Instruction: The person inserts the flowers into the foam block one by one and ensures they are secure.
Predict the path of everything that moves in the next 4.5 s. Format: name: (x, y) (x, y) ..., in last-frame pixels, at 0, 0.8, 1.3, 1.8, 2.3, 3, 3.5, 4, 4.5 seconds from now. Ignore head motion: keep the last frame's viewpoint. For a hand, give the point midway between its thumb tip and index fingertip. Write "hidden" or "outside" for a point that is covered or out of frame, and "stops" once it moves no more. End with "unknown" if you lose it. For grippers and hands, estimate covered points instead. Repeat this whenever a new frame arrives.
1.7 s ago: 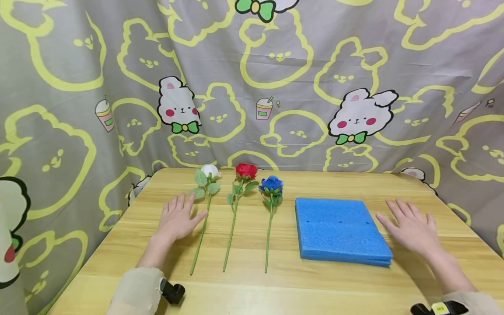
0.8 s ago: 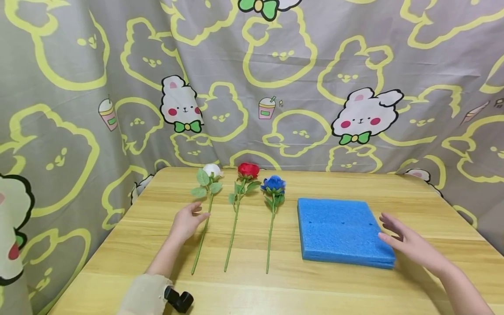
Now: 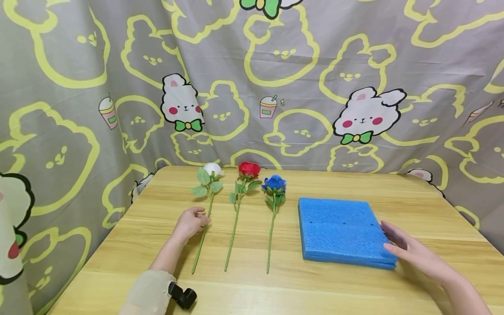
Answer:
white artificial rose: (210, 208) (214, 208) (217, 209) (218, 208) (218, 200) (221, 195) (229, 188) (244, 181) (260, 180)
left hand: (206, 216) (210, 220) (212, 224) (215, 221) (218, 214) (222, 213) (230, 209) (246, 203) (263, 200)

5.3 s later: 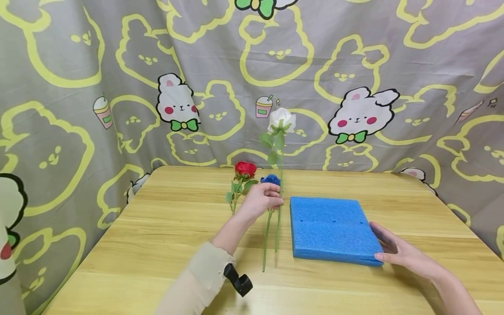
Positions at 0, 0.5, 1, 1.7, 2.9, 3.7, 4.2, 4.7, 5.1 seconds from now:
white artificial rose: (281, 171) (300, 165) (313, 154) (337, 139) (380, 139) (385, 147) (383, 154) (382, 157) (382, 158)
left hand: (283, 198) (301, 197) (318, 186) (340, 180) (377, 185) (379, 190) (378, 194) (376, 198) (376, 199)

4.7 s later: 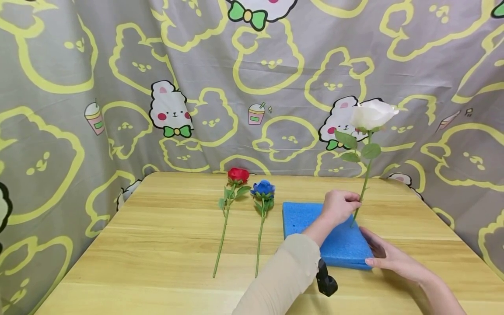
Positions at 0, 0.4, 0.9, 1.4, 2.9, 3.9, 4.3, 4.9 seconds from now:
left hand: (365, 203) (364, 204) (364, 203) (363, 202) (321, 187) (252, 186) (229, 196) (221, 215)

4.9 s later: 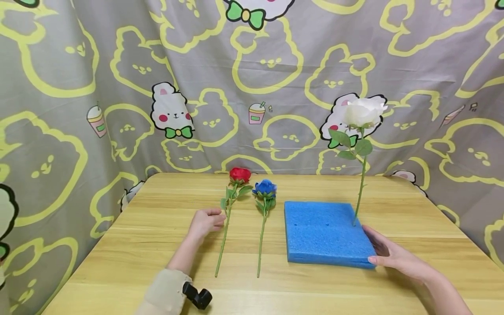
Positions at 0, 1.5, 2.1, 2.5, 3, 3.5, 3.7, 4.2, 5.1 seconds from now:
red artificial rose: (228, 214) (232, 213) (231, 213) (234, 214) (234, 210) (234, 204) (236, 199) (241, 189) (260, 179)
left hand: (223, 215) (226, 225) (229, 224) (233, 226) (233, 222) (234, 217) (236, 214) (243, 207) (262, 199)

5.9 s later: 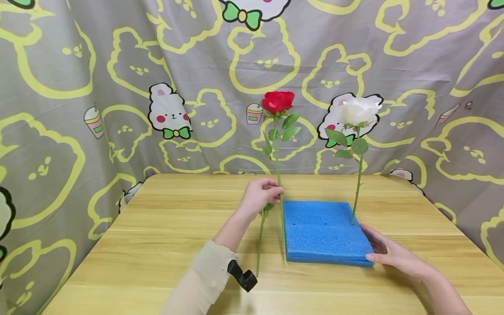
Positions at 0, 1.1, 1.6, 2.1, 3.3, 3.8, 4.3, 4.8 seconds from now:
red artificial rose: (277, 164) (320, 143) (330, 145) (332, 152) (334, 161) stops
left hand: (283, 190) (323, 183) (333, 184) (334, 189) (334, 198) (333, 199) stops

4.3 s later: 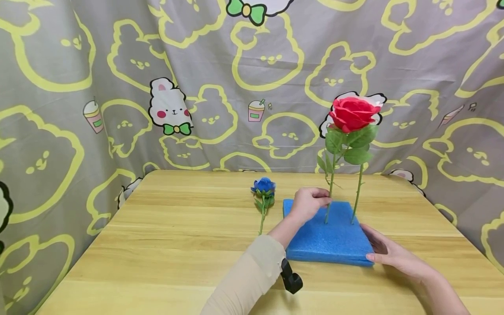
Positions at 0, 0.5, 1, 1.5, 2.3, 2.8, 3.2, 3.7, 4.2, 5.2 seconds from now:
blue artificial rose: (262, 219) (262, 219) (262, 219) (262, 219) (262, 219) (262, 219) (265, 218) (261, 217) (259, 216) (258, 203)
left hand: (334, 199) (330, 199) (307, 194) (274, 195) (260, 218) (261, 224) (263, 227) (260, 227) (259, 226) (257, 210)

